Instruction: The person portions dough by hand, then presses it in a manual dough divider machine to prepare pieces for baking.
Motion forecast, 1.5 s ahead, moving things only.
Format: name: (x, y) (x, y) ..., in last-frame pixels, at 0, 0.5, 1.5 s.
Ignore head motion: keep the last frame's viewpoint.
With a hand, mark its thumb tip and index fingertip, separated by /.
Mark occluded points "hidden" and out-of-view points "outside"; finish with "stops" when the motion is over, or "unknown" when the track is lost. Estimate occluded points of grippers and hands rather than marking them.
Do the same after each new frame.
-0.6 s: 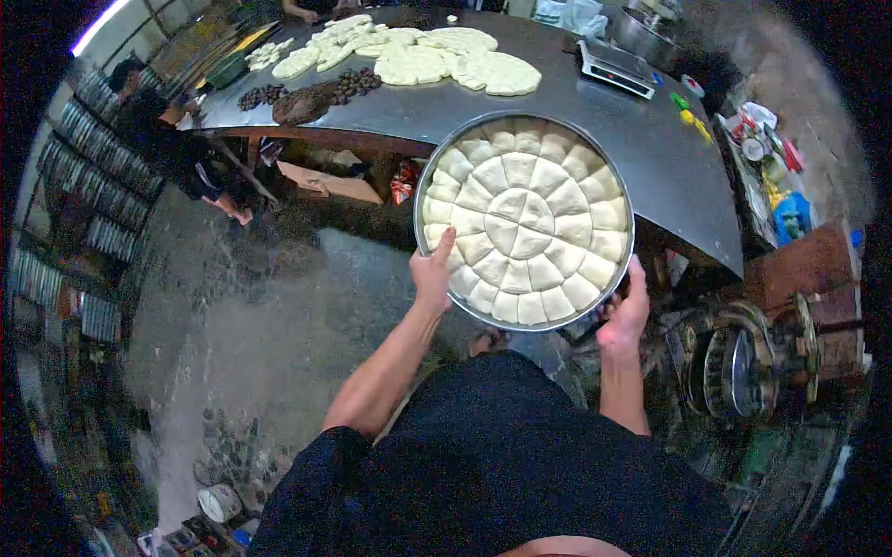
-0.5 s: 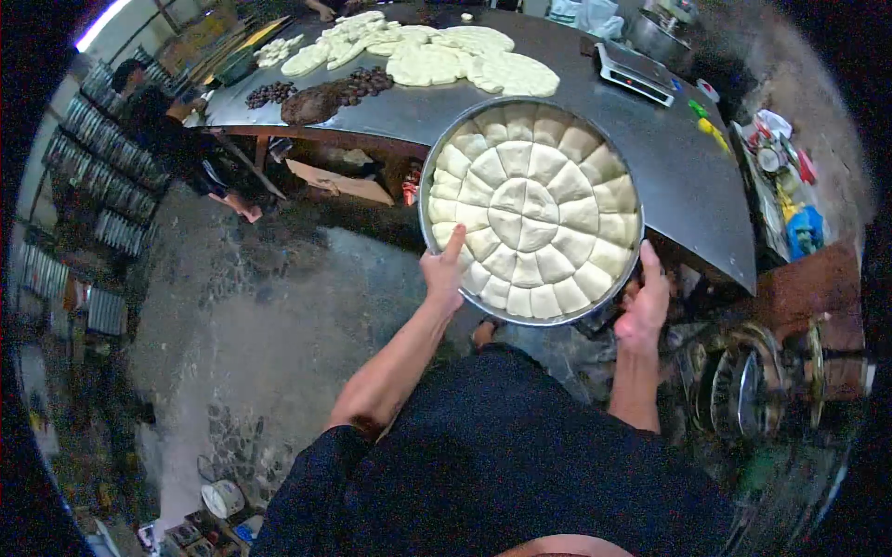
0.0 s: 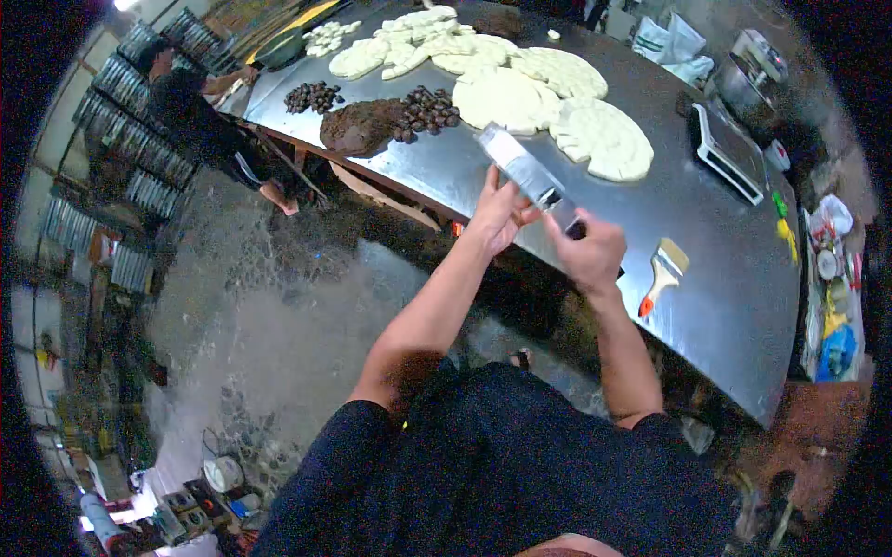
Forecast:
round metal dough divider pan: (531, 177) (505, 145) (515, 156)
left hand: (522, 169)/(511, 155) (475, 162)/(487, 165) (470, 177)/(485, 176)
right hand: (549, 214)/(569, 220) (465, 185)/(481, 193) (476, 210)/(480, 202)

